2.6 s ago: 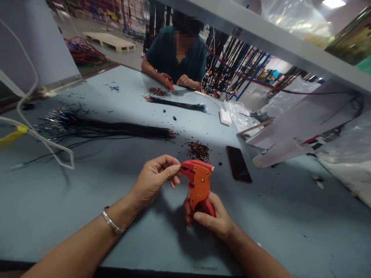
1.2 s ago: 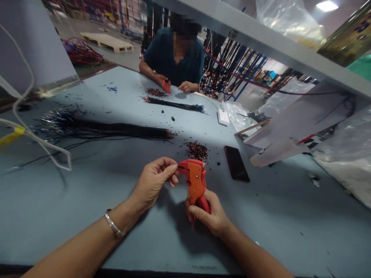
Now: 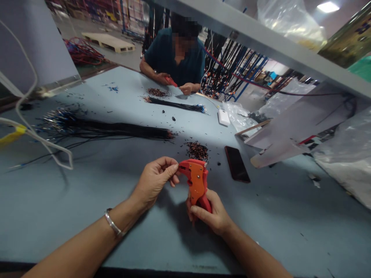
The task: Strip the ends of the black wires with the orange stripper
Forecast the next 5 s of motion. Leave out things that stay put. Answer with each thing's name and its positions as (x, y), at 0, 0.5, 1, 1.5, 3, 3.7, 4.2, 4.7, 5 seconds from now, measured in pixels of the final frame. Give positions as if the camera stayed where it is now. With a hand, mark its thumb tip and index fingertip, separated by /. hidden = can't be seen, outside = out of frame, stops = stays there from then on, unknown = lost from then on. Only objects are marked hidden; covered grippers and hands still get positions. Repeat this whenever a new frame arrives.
orange and red wire stripper: (197, 185) (197, 185) (198, 186) (199, 185) (201, 183) (207, 186) (210, 181) (206, 184) (206, 185)
thin black wire: (177, 167) (178, 167) (179, 168) (180, 166) (191, 179) (194, 183) (179, 175) (176, 174) (176, 169)
left hand: (181, 164)/(178, 167) (181, 164)/(179, 166) (182, 166)/(181, 167) (182, 167)/(181, 167) (192, 180)/(190, 171) (189, 183)/(193, 180) (172, 178)/(181, 179) (176, 175)/(177, 173) (174, 171)/(176, 173)
right hand: (190, 209)/(192, 207) (190, 207)/(192, 211) (191, 205)/(195, 210) (191, 204)/(194, 205) (192, 207)/(187, 198) (204, 203)/(195, 190) (208, 197)/(199, 182) (204, 198)/(194, 185) (204, 199)/(193, 189)

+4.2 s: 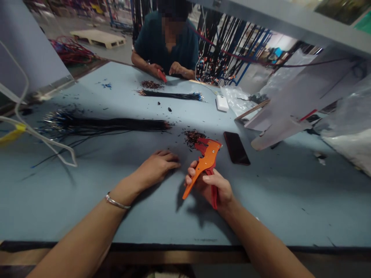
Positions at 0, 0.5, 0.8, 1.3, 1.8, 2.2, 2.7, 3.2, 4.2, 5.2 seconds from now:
orange and red wire stripper: (205, 164) (202, 168) (202, 168) (197, 173) (196, 174) (196, 174) (196, 174) (196, 177) stops
thin black wire: (179, 163) (175, 163) (174, 157) (175, 150) (178, 154) (178, 155) (177, 155) stops
left hand: (171, 166)/(181, 167) (175, 163)/(176, 162) (172, 159)/(174, 162) (173, 151)/(176, 152) (175, 155)/(178, 157) (175, 156)/(179, 157) (175, 156)/(178, 158) stops
right hand: (204, 179)/(196, 166) (200, 180)/(191, 169) (200, 180)/(190, 173) (192, 188)/(184, 182) (190, 190)/(183, 184) (189, 188)/(184, 184) (189, 189)/(183, 185) (188, 190)/(185, 191) (192, 191)/(190, 195) (189, 187)/(190, 197)

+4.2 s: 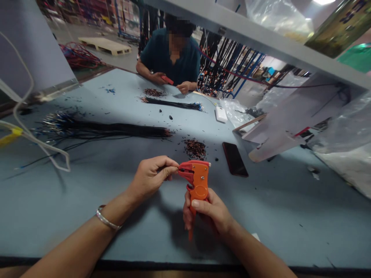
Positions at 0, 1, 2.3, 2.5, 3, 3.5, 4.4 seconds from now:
orange and red wire stripper: (199, 189) (198, 189) (197, 182) (196, 183) (204, 178) (187, 187) (188, 184)
thin black wire: (178, 168) (177, 167) (177, 163) (177, 163) (176, 163) (170, 172) (171, 176)
left hand: (176, 167)/(178, 170) (176, 167)/(178, 171) (177, 164)/(176, 166) (177, 164)/(176, 166) (177, 164)/(175, 167) (182, 175)/(181, 173) (190, 183)/(188, 182)
right hand: (192, 203)/(189, 208) (189, 199)/(188, 209) (191, 195)/(186, 190) (190, 198)/(184, 192) (192, 192)/(192, 191) (192, 190)/(189, 177) (194, 188)/(192, 178)

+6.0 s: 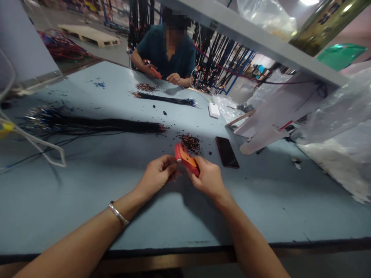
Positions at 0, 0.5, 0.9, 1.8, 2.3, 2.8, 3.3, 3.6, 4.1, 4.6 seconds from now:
orange and red wire stripper: (189, 161) (200, 163) (193, 171) (192, 174) (193, 174) (195, 176) (196, 176) (196, 176) (195, 175) (196, 171)
left hand: (179, 164)/(179, 163) (179, 162)/(178, 165) (174, 158)/(174, 158) (174, 158)/(173, 147) (174, 159)/(175, 148) (173, 159)/(175, 149) (173, 161)/(176, 150) (172, 160)/(175, 149) (172, 161)/(176, 162) (170, 159)/(173, 160)
right hand: (191, 170)/(190, 164) (198, 173)/(190, 167) (191, 188)/(184, 181) (188, 190)/(181, 185) (189, 190)/(182, 186) (189, 188)/(186, 192) (191, 189)/(189, 192) (190, 190)/(191, 195) (188, 188)/(192, 196) (191, 181)/(191, 187)

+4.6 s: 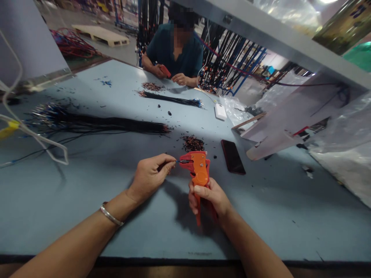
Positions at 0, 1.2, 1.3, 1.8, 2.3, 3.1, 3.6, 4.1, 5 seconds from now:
orange and red wire stripper: (200, 177) (186, 182) (186, 182) (187, 178) (188, 173) (219, 165) (207, 170) stops
thin black wire: (176, 161) (170, 173) (169, 173) (172, 171) (176, 175) (172, 154) (158, 143) (98, 150) hidden
left hand: (173, 162)/(176, 163) (187, 175)/(184, 177) (187, 176)/(185, 176) (185, 181)/(186, 184) (194, 173)/(185, 182) (173, 154)/(173, 155) (158, 143)/(157, 144) (97, 151)/(100, 150) (71, 135)/(72, 133)
right hand: (195, 188)/(194, 193) (194, 190)/(190, 176) (193, 188)/(190, 175) (195, 185)/(192, 177) (193, 180)/(194, 179) (206, 171)/(204, 166) (199, 177)/(196, 172) stops

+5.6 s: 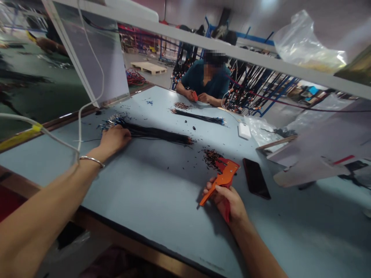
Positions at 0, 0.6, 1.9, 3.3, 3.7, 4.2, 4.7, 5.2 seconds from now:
long black wire: (130, 137) (129, 114) (158, 158) (147, 145) (161, 141) (151, 142) (155, 139) (146, 147)
left hand: (131, 136)/(130, 137) (122, 110)/(125, 107) (191, 171)/(194, 172) (176, 158)/(172, 161) (196, 151)/(193, 153) (182, 156)/(178, 158) (192, 148)/(191, 151) (181, 158)/(179, 160)

